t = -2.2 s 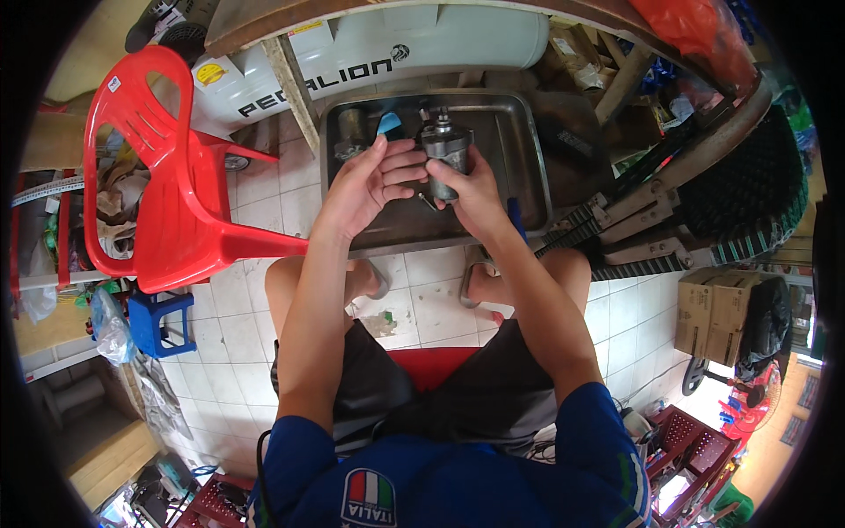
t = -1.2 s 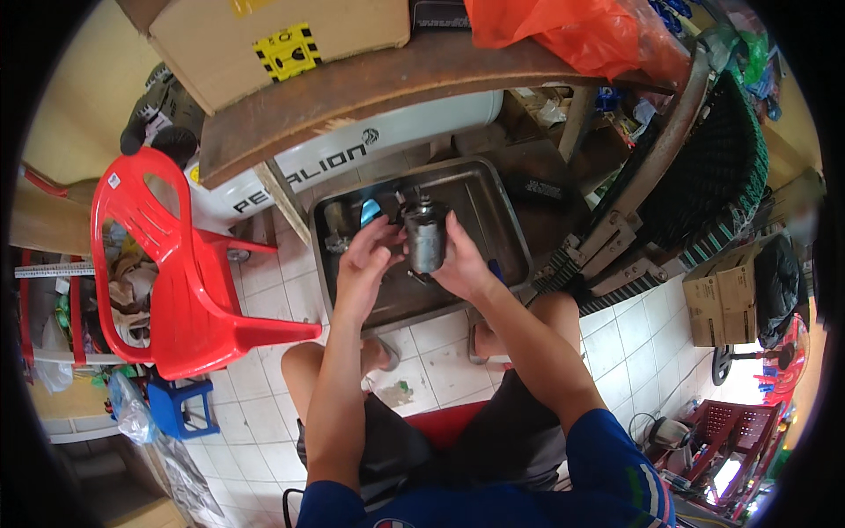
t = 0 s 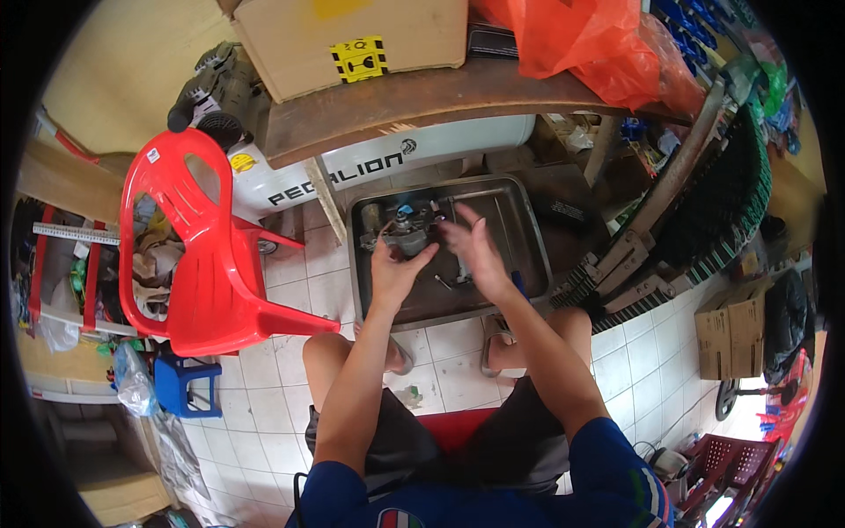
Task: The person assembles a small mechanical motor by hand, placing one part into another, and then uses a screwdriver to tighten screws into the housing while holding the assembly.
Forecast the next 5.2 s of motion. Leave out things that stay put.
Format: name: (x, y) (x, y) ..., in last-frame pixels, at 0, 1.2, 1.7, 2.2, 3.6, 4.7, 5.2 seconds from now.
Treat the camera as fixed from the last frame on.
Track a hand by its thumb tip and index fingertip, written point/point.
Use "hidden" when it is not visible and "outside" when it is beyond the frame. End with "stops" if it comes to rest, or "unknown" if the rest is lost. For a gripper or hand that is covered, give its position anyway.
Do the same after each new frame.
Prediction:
small cylindrical metal motor: (408, 235) (375, 227) (392, 257) (354, 285) (238, 395) (279, 336) (338, 288)
small metal screw: hidden (445, 244) hidden hidden hidden hidden (391, 296)
left hand: (434, 248)/(406, 220) (395, 236)/(363, 208) (354, 248)/(379, 232) (308, 290)/(349, 266) (205, 400)/(217, 360) (228, 345)/(261, 309) (282, 289)/(335, 259)
right hand: (480, 220)/(458, 210) (446, 251)/(450, 241) (400, 270)/(413, 227) (345, 316)/(361, 251) (426, 225)/(435, 215) (411, 240)/(407, 226) (406, 304)/(398, 281)

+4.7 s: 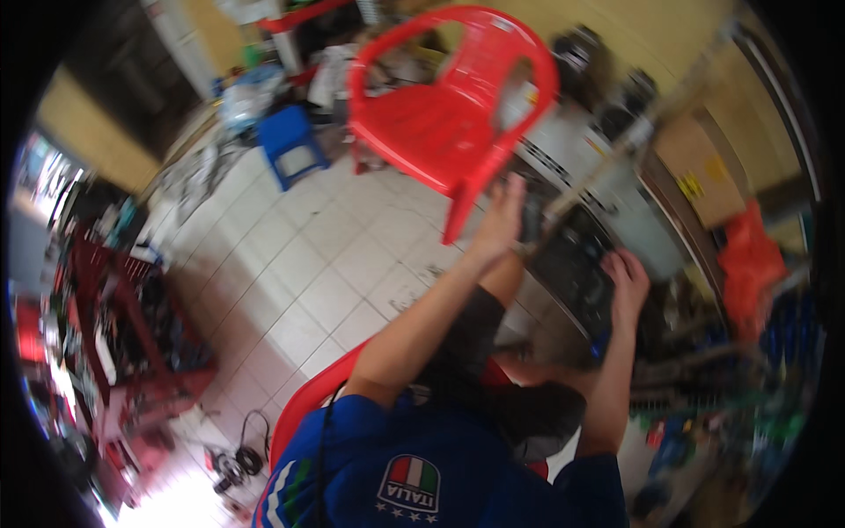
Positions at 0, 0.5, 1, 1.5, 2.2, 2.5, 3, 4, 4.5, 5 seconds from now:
small cylindrical metal motor: (531, 215) (589, 237) (600, 243) (583, 245) (592, 255) (606, 255) (612, 240) (618, 240) (615, 250) (622, 253)
small metal screw: hidden (623, 268) (633, 283) (606, 290) (602, 281) (622, 276) (645, 260) (638, 264) (639, 271) (647, 271)
left hand: (512, 182)/(525, 190) (577, 206)/(594, 225) (592, 219)/(598, 216) (580, 229)/(583, 229) (594, 256)/(592, 239) (610, 274)/(606, 236) (616, 230)/(615, 215) (621, 235)/(618, 215) (613, 223)/(620, 247) (625, 249)/(627, 230)
right hand: (615, 258)/(615, 251) (628, 277)/(627, 267) (639, 294)/(638, 286) (607, 296)/(610, 291) (601, 291)/(607, 285) (621, 285)/(625, 279) (646, 270)/(650, 262) (636, 274)/(642, 267) (638, 278)/(645, 273) (648, 279)/(651, 270)

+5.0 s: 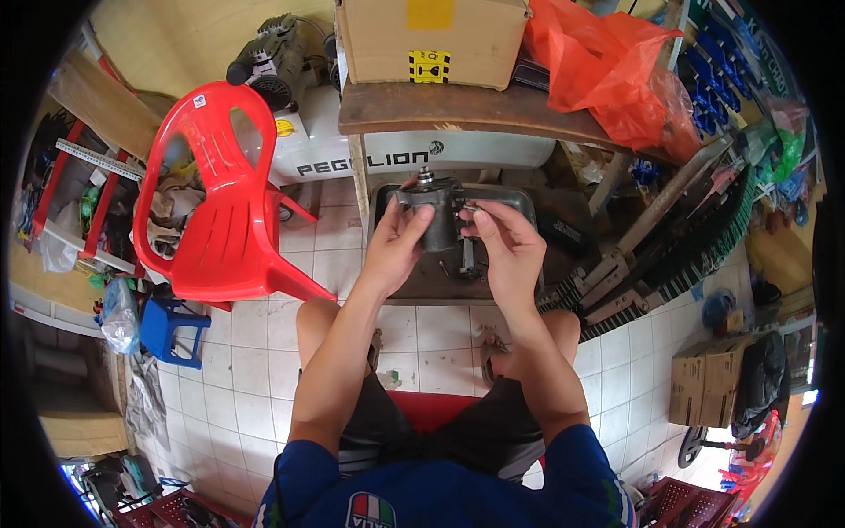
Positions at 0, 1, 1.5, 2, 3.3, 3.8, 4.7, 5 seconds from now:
small cylindrical metal motor: (432, 211) (436, 205) (425, 208) (441, 209) (447, 215) (450, 214) (437, 219) (434, 218)
small metal screw: (470, 209) (476, 202) (476, 202) (478, 202) (481, 204) (486, 201) (466, 205) (454, 208)
left hand: (426, 209)/(420, 179) (456, 234)/(433, 201) (451, 227)/(429, 204) (457, 227)/(435, 198) (453, 237)/(435, 193) (465, 245)/(434, 179) (401, 194)/(439, 206) (401, 192)/(423, 200)
right hand: (478, 217)/(475, 201) (486, 207)/(481, 197) (486, 208)/(481, 200) (491, 205)/(486, 199) (490, 209)/(486, 197) (494, 207)/(490, 197) (475, 208)/(471, 203) (457, 218)/(461, 210)

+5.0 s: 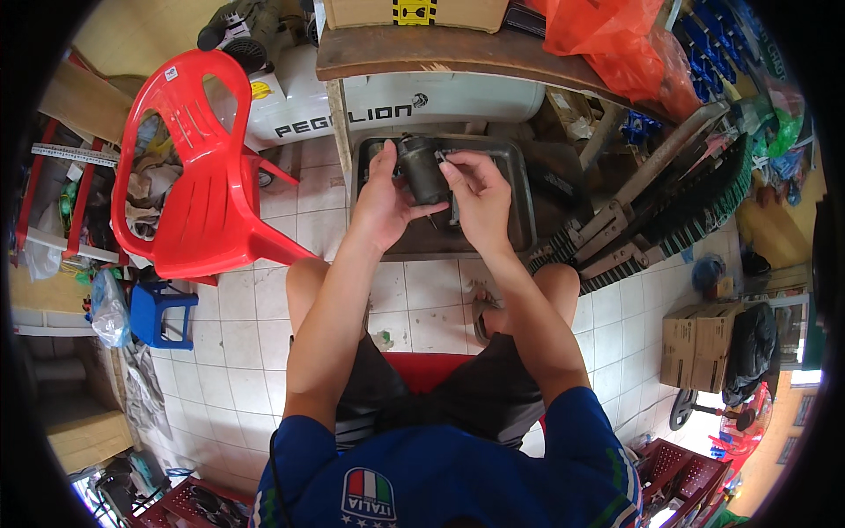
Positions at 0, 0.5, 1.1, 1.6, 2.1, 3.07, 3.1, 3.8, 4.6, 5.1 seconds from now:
small cylindrical metal motor: (421, 169) (422, 167) (404, 161) (421, 173) (420, 177) stops
small metal screw: (442, 157) (434, 162) (429, 163) (427, 164) (418, 172) (422, 174) (421, 174) (427, 169) stops
left hand: (385, 142)/(408, 151) (383, 145)/(421, 150) (369, 138)/(396, 139) (394, 146)/(422, 149) (397, 147)/(428, 154) (400, 150)/(432, 159) (400, 150)/(432, 159) (395, 144)/(431, 156) (404, 143)/(416, 155) (406, 144)/(415, 155)
right hand: (446, 168)/(450, 159) (437, 172)/(439, 161) (436, 173)/(437, 163) (434, 176)/(438, 165) (428, 183)/(427, 171) (431, 181)/(431, 171) (431, 180)/(432, 171) (434, 177)/(435, 167) stops

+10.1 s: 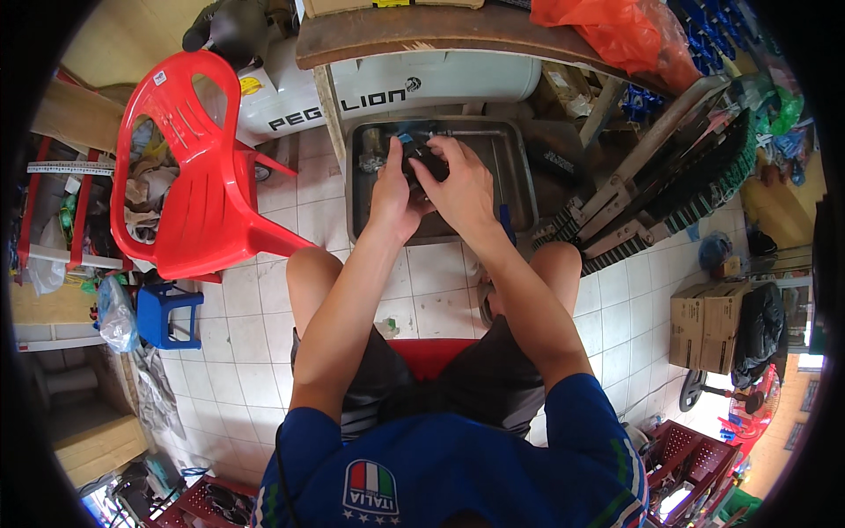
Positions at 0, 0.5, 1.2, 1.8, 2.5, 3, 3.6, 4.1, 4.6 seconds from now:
small cylindrical metal motor: (420, 164) (413, 157) (424, 171) (395, 158) stops
blue-handled long screwdriver: (503, 206) (503, 206) (503, 206) (512, 200) (520, 194) (466, 223) (454, 212) stops
left hand: (393, 141)/(419, 148) (370, 131)/(405, 138) (386, 144)/(422, 155) (352, 135)/(394, 139) (342, 133)/(388, 135) (343, 132)/(388, 134) (350, 130)/(393, 137) (352, 130)/(388, 139) (354, 129)/(386, 133)
right hand: (420, 160)/(432, 147) (440, 290)/(438, 277) (414, 305)/(401, 283) (450, 244)/(453, 232) (517, 204)/(523, 194) (516, 278)/(525, 255) (509, 267)/(515, 244) (504, 263)/(510, 242) (505, 267)/(521, 253)

